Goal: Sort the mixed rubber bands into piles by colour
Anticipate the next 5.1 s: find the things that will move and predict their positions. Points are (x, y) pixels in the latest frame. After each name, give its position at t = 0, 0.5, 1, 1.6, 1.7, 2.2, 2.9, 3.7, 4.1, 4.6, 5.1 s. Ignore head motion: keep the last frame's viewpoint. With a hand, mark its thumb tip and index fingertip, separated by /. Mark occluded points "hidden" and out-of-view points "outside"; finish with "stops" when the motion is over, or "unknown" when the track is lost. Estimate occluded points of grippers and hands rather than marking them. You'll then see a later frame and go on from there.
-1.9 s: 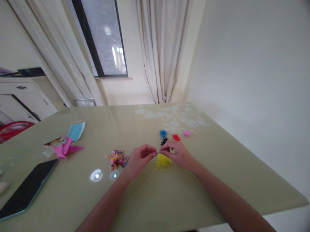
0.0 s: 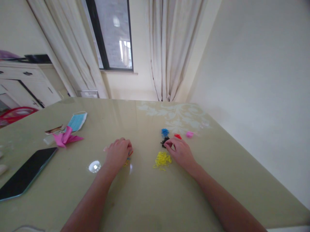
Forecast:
pink rubber band: hidden (148, 149) (157, 152) (177, 141) (178, 141) (185, 144) hidden hidden hidden hidden hidden
red rubber band: hidden hidden hidden hidden hidden hidden (156, 150) (184, 132) (181, 131) (180, 135) hidden
left hand: (128, 147)/(129, 151) (147, 144)/(147, 146) (156, 151)/(156, 154) (134, 150)/(134, 150) (132, 150)/(133, 152) (132, 146)/(134, 148) (155, 148)/(152, 148) (127, 147)/(125, 148) (129, 147)/(129, 151) (132, 142)/(132, 145) (138, 140)/(137, 143)
right hand: (166, 144)/(165, 146) (159, 150)/(159, 145) (158, 152)/(159, 153) (178, 141)/(178, 140) (182, 140)/(181, 140) (185, 143)/(185, 144) (168, 151)/(167, 145) (188, 133)/(187, 135) (185, 132)/(185, 134) (181, 135)/(180, 137) (164, 145)/(162, 145)

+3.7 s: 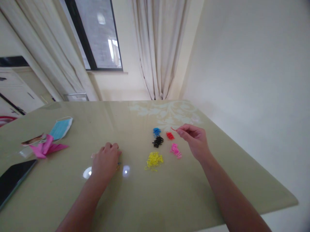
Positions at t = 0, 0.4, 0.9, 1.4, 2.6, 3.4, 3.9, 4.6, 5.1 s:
red rubber band: hidden hidden hidden hidden (173, 144) (172, 133) hidden hidden hidden
blue rubber band: hidden hidden hidden hidden (142, 149) (142, 146) (147, 149) (161, 144) (164, 137)
left hand: (118, 150)/(117, 152) (120, 150)/(121, 154) (122, 145)/(123, 148) (128, 143)/(128, 146) (143, 145)/(141, 147) (142, 144)/(141, 147) (147, 149)/(146, 150) (127, 148)/(128, 146) (119, 150)/(123, 152)
right hand: (177, 131)/(177, 133) (175, 129)/(175, 131) (173, 133)/(172, 135) (156, 144)/(154, 145) (176, 142)/(174, 147) (173, 133)/(172, 135) (150, 152)/(151, 150) (163, 145)/(163, 143) (167, 137)/(167, 137)

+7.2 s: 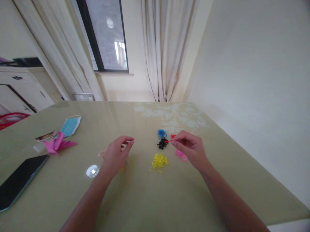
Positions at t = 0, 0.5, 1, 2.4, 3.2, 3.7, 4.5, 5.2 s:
red rubber band: (169, 141) (178, 130) (175, 138) hidden hidden hidden hidden hidden
blue rubber band: hidden hidden hidden (173, 136) (162, 133) hidden hidden hidden
red rubber band: hidden hidden hidden hidden hidden (149, 148) (179, 134) (174, 133)
left hand: (133, 142)/(133, 142) (115, 146)/(117, 149) (120, 139)/(123, 138) (123, 148)/(124, 149) (127, 145)/(128, 146) (148, 148)/(148, 148) (122, 147)/(123, 151) (125, 145)/(125, 147)
right hand: (172, 142)/(172, 143) (181, 132)/(181, 133) (177, 139)/(177, 140) (178, 138)/(176, 138) (164, 133)/(163, 136) (154, 148)/(154, 144) (182, 135)/(182, 135) (177, 132)/(176, 133)

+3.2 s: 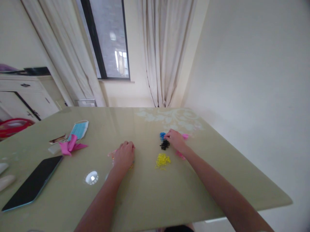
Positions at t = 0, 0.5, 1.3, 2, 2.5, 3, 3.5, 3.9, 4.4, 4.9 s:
red rubber band: hidden (153, 149) (179, 135) (174, 136) (174, 137) hidden hidden hidden hidden hidden
red rubber band: hidden hidden hidden hidden hidden (153, 149) (157, 152) (171, 138) (179, 134) (179, 131)
left hand: (132, 147)/(133, 149) (152, 148)/(151, 149) (128, 149)/(128, 153) (130, 147)/(130, 149) (135, 146)/(137, 147) (153, 150)/(152, 149) (157, 154)/(156, 153) (136, 148)/(136, 146) (129, 149)/(130, 152) (130, 146)/(132, 147)
right hand: (165, 136)/(165, 139) (158, 148)/(157, 145) (182, 135)/(182, 135) (177, 134)/(176, 136) (176, 135)/(174, 137) (159, 149)/(159, 146) (159, 151)/(159, 152) (175, 138)/(175, 140) (183, 135)/(184, 135) (182, 133)/(182, 132)

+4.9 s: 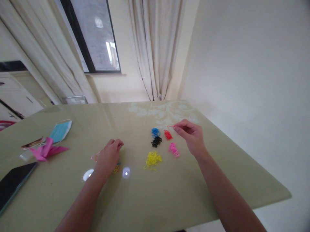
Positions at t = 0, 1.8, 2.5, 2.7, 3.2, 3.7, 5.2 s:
blue rubber band: hidden (164, 131) (159, 132) (156, 131) hidden hidden hidden
pink rubber band: hidden hidden hidden hidden (144, 149) (147, 147) (173, 146)
left hand: (119, 145)/(122, 146) (118, 149)/(117, 149) (120, 142)/(125, 140) (127, 142)/(130, 141) (144, 149)/(142, 146) (141, 148)/(141, 147) (128, 146)/(128, 147)
right hand: (174, 128)/(174, 127) (167, 134)/(166, 134) (162, 132)/(161, 133) (159, 131)/(157, 133) (146, 147)/(146, 144) (149, 145)/(150, 146) (177, 146)/(174, 146)

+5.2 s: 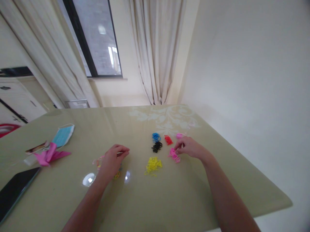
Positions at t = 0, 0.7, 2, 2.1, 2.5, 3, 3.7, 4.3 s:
red rubber band: hidden (145, 157) (146, 158) (146, 158) (146, 159) (147, 160) (163, 139) (170, 138)
left hand: (129, 151)/(129, 152) (144, 158)/(144, 157) (147, 160)/(145, 159) (147, 160)/(145, 159) (147, 160)/(145, 157) (148, 160)/(147, 161) (145, 155)/(144, 157) (142, 153)/(142, 158)
right hand: (178, 151)/(174, 151) (146, 159)/(148, 158) (148, 159)/(149, 160) (148, 159)/(149, 160) (147, 160)/(148, 161) (148, 160)/(147, 157) (166, 140)/(164, 141) (171, 137)/(170, 139)

